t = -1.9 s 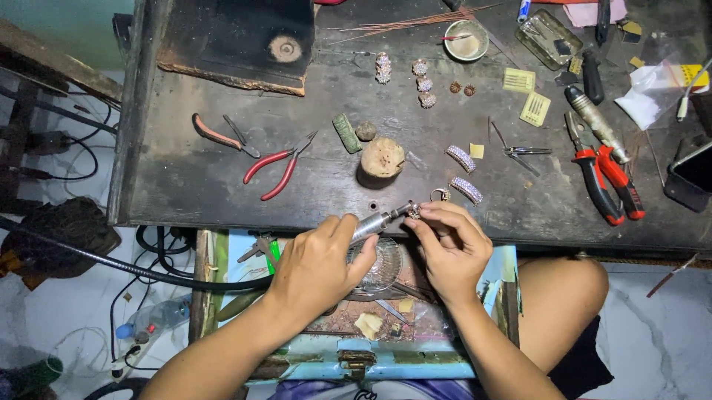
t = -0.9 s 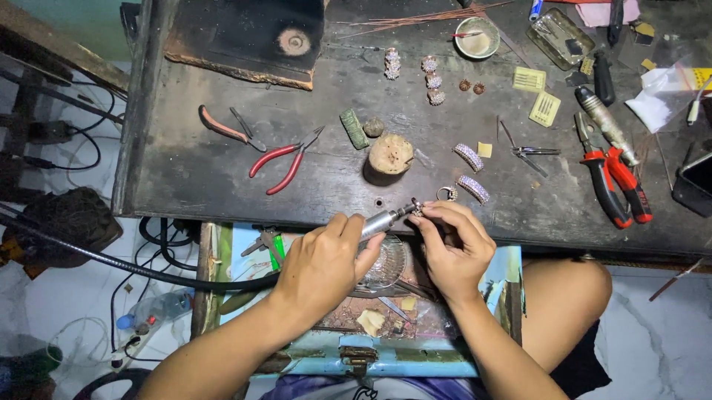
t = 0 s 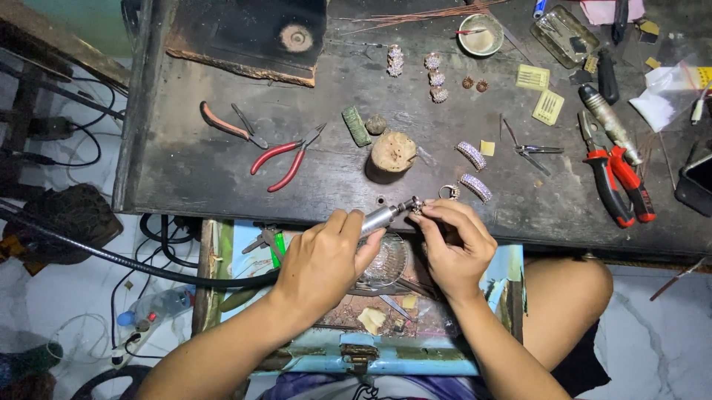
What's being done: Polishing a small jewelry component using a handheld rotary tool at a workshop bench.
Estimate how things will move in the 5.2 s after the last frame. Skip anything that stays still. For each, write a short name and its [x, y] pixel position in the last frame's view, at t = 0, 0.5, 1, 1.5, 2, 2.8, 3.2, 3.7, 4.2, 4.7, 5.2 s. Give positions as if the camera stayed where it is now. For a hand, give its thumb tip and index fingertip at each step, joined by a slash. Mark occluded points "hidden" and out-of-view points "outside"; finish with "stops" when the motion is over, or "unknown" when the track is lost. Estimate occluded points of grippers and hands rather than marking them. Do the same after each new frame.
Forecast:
left hand: [376, 236]/[359, 222] [378, 237]/[361, 225] [376, 236]/[358, 224] [376, 239]/[358, 231] [375, 239]/[354, 233] [376, 238]/[355, 240] [376, 241]/[355, 244] [376, 238]/[352, 241] [373, 242]/[352, 242] [373, 238]/[351, 242] [370, 241]/[344, 244]

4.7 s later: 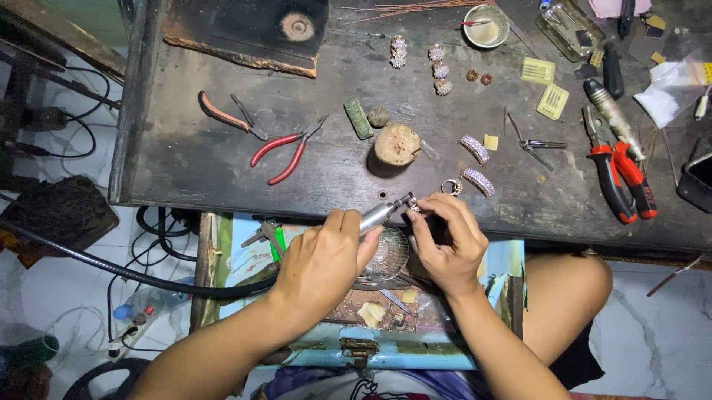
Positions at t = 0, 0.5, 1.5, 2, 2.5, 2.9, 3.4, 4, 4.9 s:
silver rotary tool handpiece: [369, 219] [363, 219] [359, 218] [362, 220] [364, 221] [353, 211] [353, 212] [371, 224] [376, 224]
small jeweled ring: [411, 201] [413, 200] [414, 202] [413, 205] [410, 207] [416, 203] [422, 202] [425, 203] [427, 205]
left hand: [376, 232]/[353, 236] [373, 235]/[346, 238] [367, 232]/[343, 235] [370, 235]/[346, 234] [371, 235]/[347, 234] [361, 225]/[338, 221] [362, 226]/[340, 221] [378, 239]/[356, 234] [381, 235]/[359, 236]
right hand: [412, 207]/[420, 205] [414, 208]/[424, 207] [414, 208]/[422, 205] [412, 209]/[420, 205] [409, 213]/[416, 210] [419, 207]/[421, 202] [427, 209]/[435, 197] [430, 206]/[434, 204] [433, 211]/[436, 208]

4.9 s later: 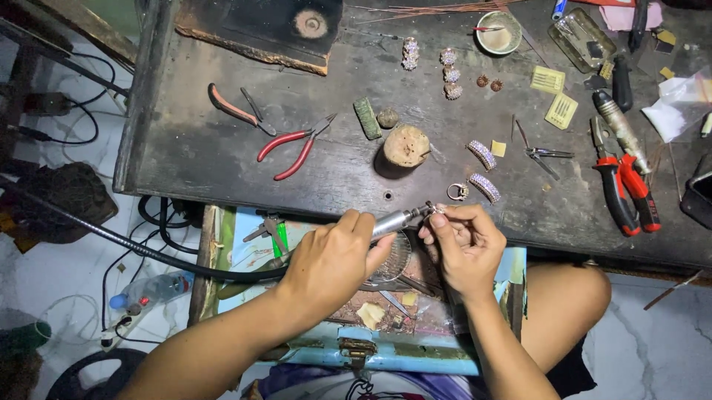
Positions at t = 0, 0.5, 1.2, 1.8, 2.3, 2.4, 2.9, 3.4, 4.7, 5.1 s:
silver rotary tool handpiece: [383, 226] [367, 213] [372, 217] [379, 225] [377, 222] [379, 225] [365, 211] [375, 222] [365, 212] [372, 220]
left hand: [388, 237]/[365, 237] [376, 228]/[351, 227] [381, 229]/[357, 228] [385, 237]/[362, 237] [383, 235]/[359, 233] [384, 237]/[361, 235] [373, 225]/[352, 217] [382, 236]/[362, 226] [371, 226]/[354, 216] [377, 235]/[359, 224]
right hand: [440, 216]/[442, 212] [446, 212]/[452, 199] [438, 211]/[446, 203] [438, 213]/[447, 207] [437, 213]/[445, 207] [437, 213]/[444, 207] [436, 212]/[440, 205] [435, 214]/[436, 209] [434, 212]/[439, 201] [433, 211]/[434, 200]

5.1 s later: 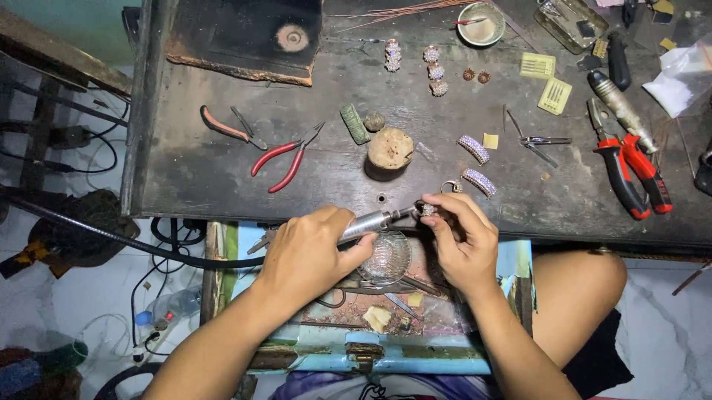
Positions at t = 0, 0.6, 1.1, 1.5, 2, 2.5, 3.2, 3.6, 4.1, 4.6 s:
right hand: [423, 211]/[423, 200] [423, 214]/[420, 204] [423, 217]/[422, 206] [420, 219]/[419, 209] [418, 220]/[417, 211] [416, 222]/[422, 204] stops

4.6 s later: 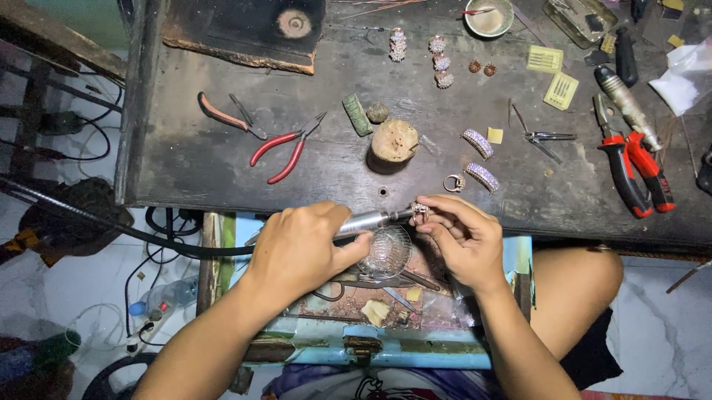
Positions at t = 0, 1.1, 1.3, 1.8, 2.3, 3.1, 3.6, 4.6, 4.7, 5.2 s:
left hand: [366, 236]/[343, 230] [370, 236]/[345, 233] [367, 237]/[343, 233] [356, 232]/[338, 224] [359, 239]/[340, 231] [363, 245]/[341, 235] [361, 242]/[340, 233] [371, 229]/[359, 216] stops
right hand: [422, 221]/[422, 201] [417, 226]/[422, 207] [419, 225]/[423, 207] [415, 225]/[423, 208] [416, 225]/[425, 206] [413, 223]/[416, 209] [413, 224]/[416, 210] [433, 211]/[441, 198] stops

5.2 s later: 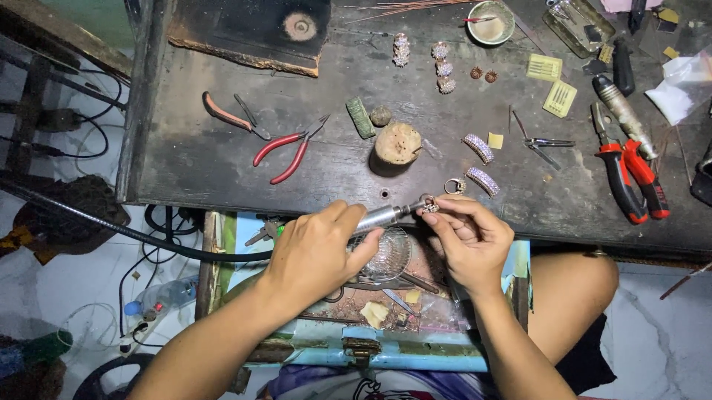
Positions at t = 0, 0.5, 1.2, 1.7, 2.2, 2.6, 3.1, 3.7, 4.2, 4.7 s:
silver rotary tool handpiece: [374, 219] [370, 216] [362, 208] [369, 217] [373, 221] [371, 218] [363, 212] [372, 220] [361, 215] [367, 220]
left hand: [374, 235]/[363, 220] [372, 231]/[360, 217] [366, 226]/[352, 210] [373, 234]/[357, 218] [375, 238]/[361, 222] [373, 233]/[359, 221] [367, 230]/[352, 214] [375, 237]/[360, 223] [366, 232]/[350, 217] [370, 237]/[355, 221]

